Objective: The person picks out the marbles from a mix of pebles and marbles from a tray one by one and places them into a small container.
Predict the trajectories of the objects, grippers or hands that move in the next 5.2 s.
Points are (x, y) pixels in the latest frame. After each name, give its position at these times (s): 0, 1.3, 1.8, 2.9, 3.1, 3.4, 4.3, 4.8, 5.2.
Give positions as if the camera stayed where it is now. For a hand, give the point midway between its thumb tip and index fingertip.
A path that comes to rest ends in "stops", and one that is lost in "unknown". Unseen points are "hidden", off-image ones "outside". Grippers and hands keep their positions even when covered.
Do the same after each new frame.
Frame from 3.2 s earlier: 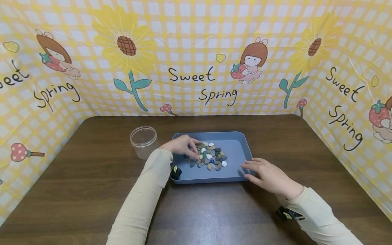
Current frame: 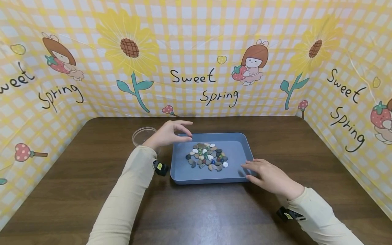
teal glass marble: (192, 138) (175, 133) (168, 133) (155, 136) (155, 136) (153, 155) stops
left hand: (185, 138) (169, 133) (161, 133) (149, 135) (149, 136) (149, 137) (162, 133) (177, 133) (188, 135)

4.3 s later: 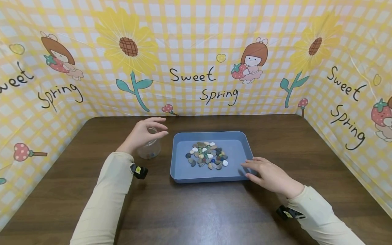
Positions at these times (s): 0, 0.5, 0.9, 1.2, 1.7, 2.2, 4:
left hand: (161, 132) (177, 132) (187, 133) (195, 134) (202, 140) (201, 148) unknown

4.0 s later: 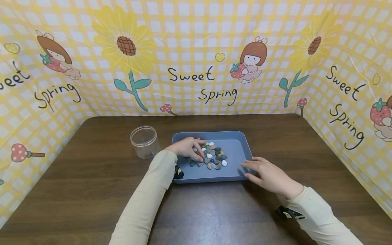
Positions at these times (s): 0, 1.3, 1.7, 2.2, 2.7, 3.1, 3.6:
red glass marble: hidden (204, 153) (204, 148) (204, 146) (202, 143) (199, 141) (194, 139)

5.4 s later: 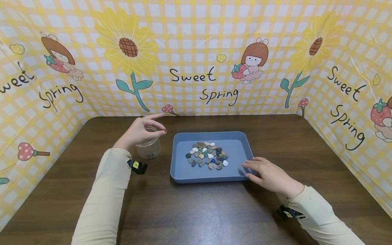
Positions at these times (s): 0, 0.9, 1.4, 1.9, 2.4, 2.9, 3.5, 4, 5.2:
red glass marble: (166, 131) (154, 132) (149, 137) (147, 139) (147, 138) hidden hidden hidden hidden
left hand: (159, 132) (148, 133) (143, 137) (141, 139) (141, 138) (150, 131) (171, 133) (186, 136) (205, 144)

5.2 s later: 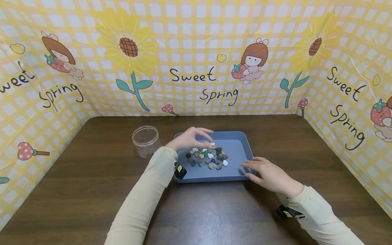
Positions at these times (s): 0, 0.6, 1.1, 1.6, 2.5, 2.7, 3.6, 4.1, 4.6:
dark blue glass marble: (213, 161) (213, 161) (213, 161) (214, 160) (214, 160) (214, 157) (212, 150) (211, 147) (208, 144)
left hand: (205, 144) (206, 151) (207, 156) (207, 160) (206, 159) (206, 157) (204, 151) (203, 147) (201, 144)

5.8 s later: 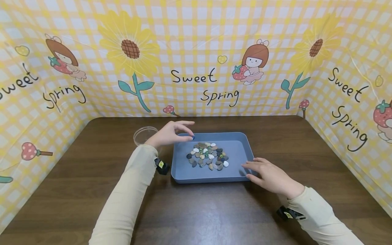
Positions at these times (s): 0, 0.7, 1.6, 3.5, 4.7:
dark blue glass marble: (194, 137) (181, 132) (163, 129) (147, 139) hidden
left hand: (186, 138) (174, 132) (156, 129) (141, 140) (165, 131)

